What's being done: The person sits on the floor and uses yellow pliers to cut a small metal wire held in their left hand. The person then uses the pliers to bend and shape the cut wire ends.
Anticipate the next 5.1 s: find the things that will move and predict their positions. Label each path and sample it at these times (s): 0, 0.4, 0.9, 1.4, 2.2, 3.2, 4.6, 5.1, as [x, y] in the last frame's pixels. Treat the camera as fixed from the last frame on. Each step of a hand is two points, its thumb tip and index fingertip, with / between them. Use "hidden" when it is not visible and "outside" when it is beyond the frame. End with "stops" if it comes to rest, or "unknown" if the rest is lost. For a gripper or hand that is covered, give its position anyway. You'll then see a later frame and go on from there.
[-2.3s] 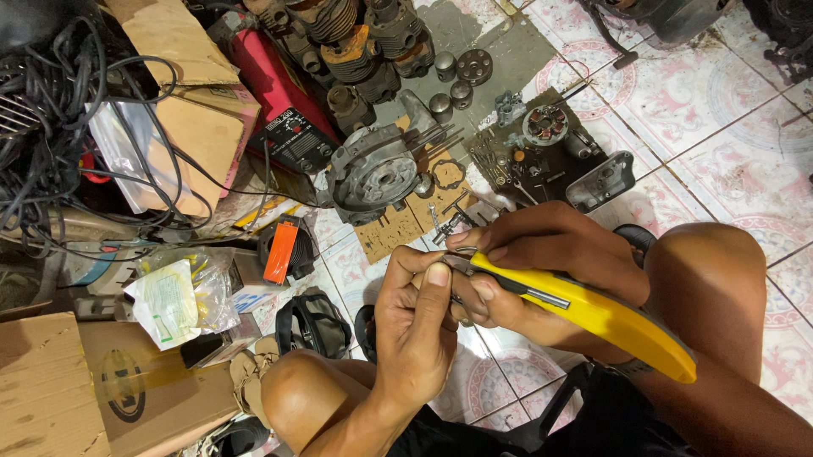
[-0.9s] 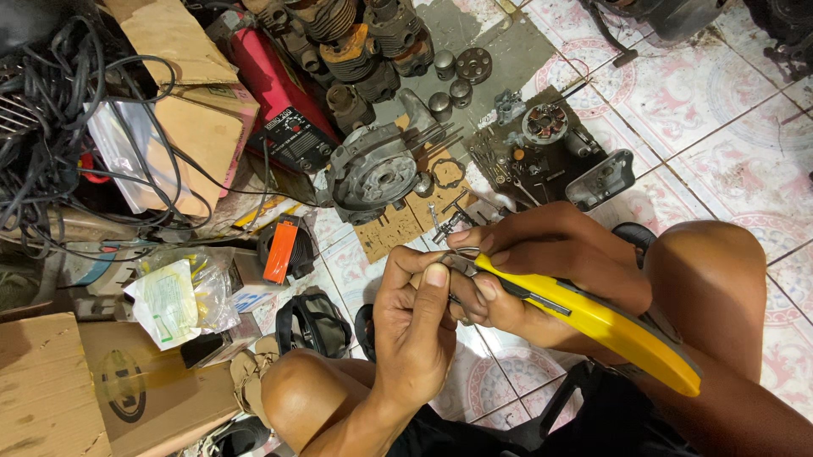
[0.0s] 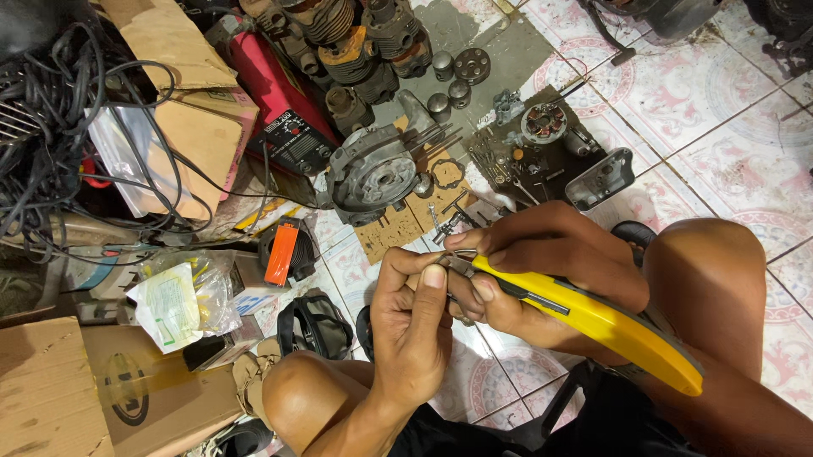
yellow utility knife: [589, 314] [587, 310] [588, 324] [606, 335] [603, 317] [599, 307] [601, 304] [605, 300]
thin metal ring: [451, 273] [449, 270] [450, 269] [440, 256] [458, 256] stops
right hand: [475, 276]/[489, 266] [473, 280]/[488, 258] [474, 281]/[494, 268] [498, 300]/[521, 272] [483, 290]/[501, 267] [482, 282]/[496, 261] [483, 281]/[497, 255] [485, 278]/[500, 253]

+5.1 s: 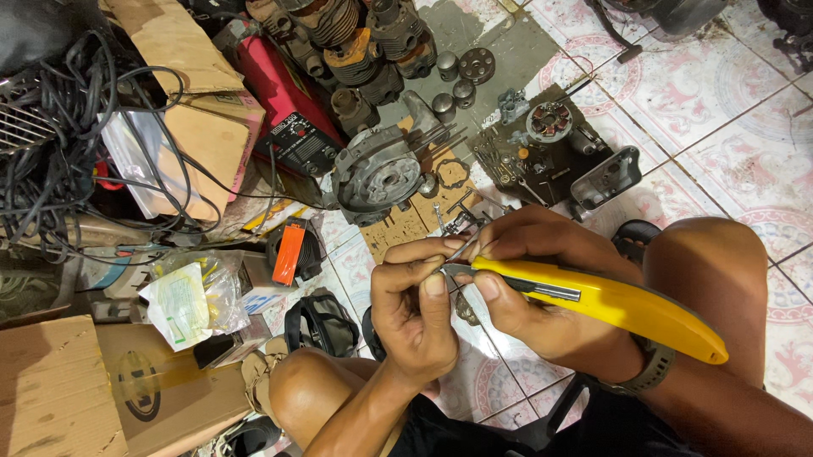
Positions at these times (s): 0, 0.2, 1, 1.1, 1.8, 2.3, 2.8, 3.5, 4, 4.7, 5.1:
yellow utility knife: [600, 297] [599, 296] [597, 290] [599, 292] [600, 292] [599, 292] [599, 289] [680, 260] [596, 262] [594, 254] [600, 252]
thin metal ring: [459, 251] [458, 250] [459, 250] [459, 250] [460, 250] [461, 249] [460, 250] [457, 247] [448, 243] [451, 271] [460, 258]
left hand: [431, 283]/[430, 272] [432, 282]/[431, 268] [433, 278]/[434, 266] [433, 278]/[432, 267] [433, 278]/[434, 266] [434, 280]/[436, 268] [436, 277]/[437, 265] [418, 265]/[428, 256] [418, 261]/[430, 249] [371, 228]/[350, 182] [432, 259]/[432, 253]
right hand: [482, 276]/[497, 251] [484, 277]/[496, 253] [481, 273]/[495, 249] [485, 272]/[498, 249] [484, 269]/[497, 249] [482, 270]/[497, 245] [486, 269]/[498, 246] [586, 220]/[594, 183] [479, 251]/[493, 203] [477, 257]/[486, 213] [481, 248]/[493, 205]

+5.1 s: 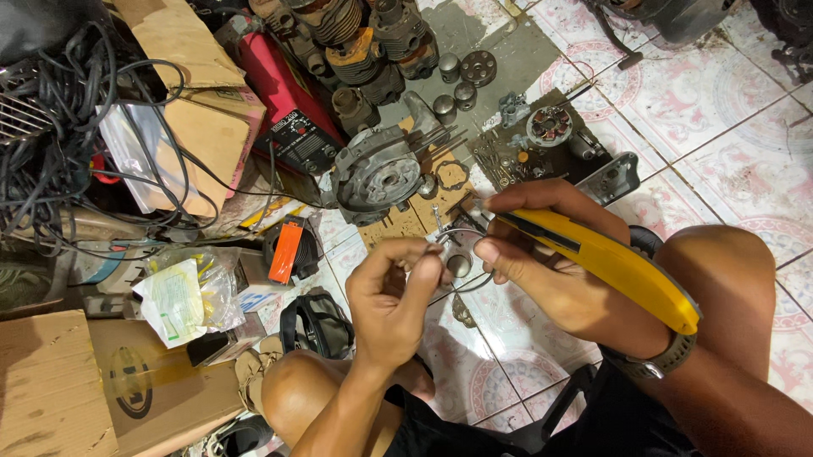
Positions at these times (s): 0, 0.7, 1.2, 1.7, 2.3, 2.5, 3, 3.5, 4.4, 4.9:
yellow utility knife: [603, 256] [578, 241] [587, 251] [575, 250] [546, 259] [576, 261] [641, 283] [641, 285] [617, 273] [576, 290]
thin metal ring: [462, 260] [456, 251] [461, 257] [469, 271] [466, 275] [459, 268] [425, 268] [441, 277] [447, 279] [444, 273]
left hand: [433, 260]/[434, 254] [453, 272]/[454, 263] [453, 288]/[466, 277] [465, 297]/[473, 278] [485, 301]/[483, 279] [445, 299]/[451, 291] [387, 268]/[405, 282] [390, 269]/[439, 241] [414, 273]/[451, 239] [428, 283]/[443, 241]
right hand: [484, 250]/[497, 207] [482, 221]/[503, 173] [482, 228]/[502, 185] [475, 232]/[487, 188] [462, 239]/[465, 206] [474, 235]/[494, 192] [568, 260]/[570, 202] [547, 264]/[550, 225] [508, 250]/[528, 222] [474, 272]/[480, 245]

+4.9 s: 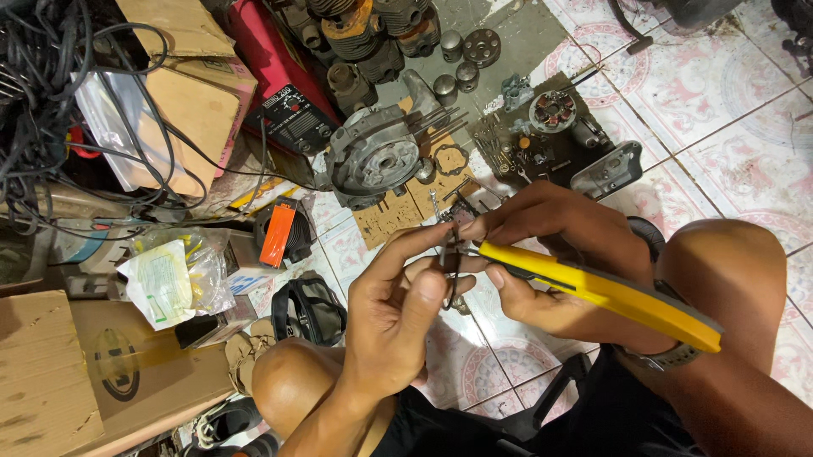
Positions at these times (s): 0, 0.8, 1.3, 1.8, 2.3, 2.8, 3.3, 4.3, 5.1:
yellow utility knife: [600, 289] [605, 284] [614, 277] [626, 270] [595, 297] [608, 296] [587, 309] [582, 327] [578, 337]
thin metal ring: [451, 265] [482, 269] [463, 257] [462, 260] [462, 265] [472, 271] [459, 262] [467, 264] [465, 265]
left hand: [435, 277]/[450, 230] [498, 326]/[431, 248] [442, 293]/[452, 234] [451, 302]/[460, 245] [460, 312]/[455, 241] [475, 320]/[453, 245] [446, 303]/[454, 250] [454, 309]/[458, 246] [454, 309]/[459, 253]
right hand: [486, 266]/[493, 237] [494, 258]/[510, 229] [502, 253]/[518, 224] [509, 250]/[525, 221] [493, 256]/[507, 239] [496, 259]/[521, 238] [491, 261]/[504, 245] [497, 250]/[511, 303] [499, 260]/[504, 290]

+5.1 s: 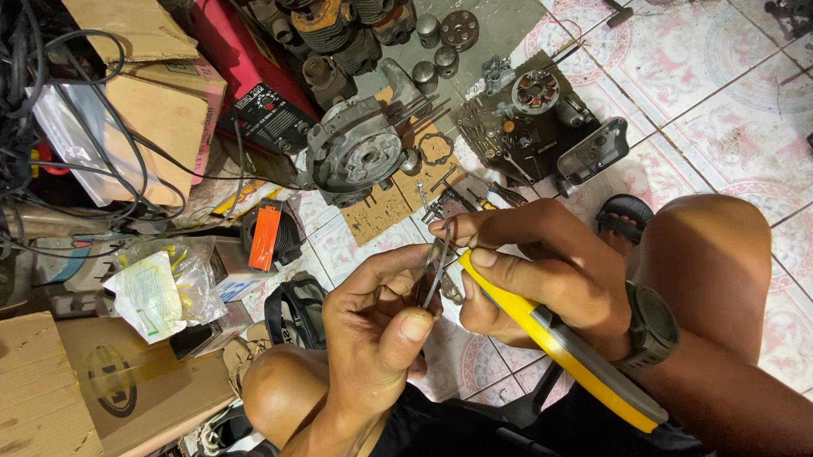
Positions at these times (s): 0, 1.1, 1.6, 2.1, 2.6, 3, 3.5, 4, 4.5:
yellow utility knife: [554, 338] [553, 340] [573, 336] [566, 335] [563, 335] [562, 336] [557, 344] [554, 349] [555, 351]
left hand: [423, 318]/[432, 254] [425, 321]/[431, 251] [420, 319]/[430, 256] [418, 310]/[431, 256] [425, 315]/[432, 258] [426, 315]/[434, 260] [430, 321]/[434, 258] [428, 329]/[432, 260] [430, 334]/[432, 259]
right hand: [468, 262]/[478, 292] [465, 260]/[465, 285] [475, 283]/[492, 243] [475, 282]/[482, 247] [471, 284]/[475, 241] [486, 281]/[477, 242] [468, 290]/[476, 261] [485, 272]/[464, 261] [492, 272]/[467, 257]

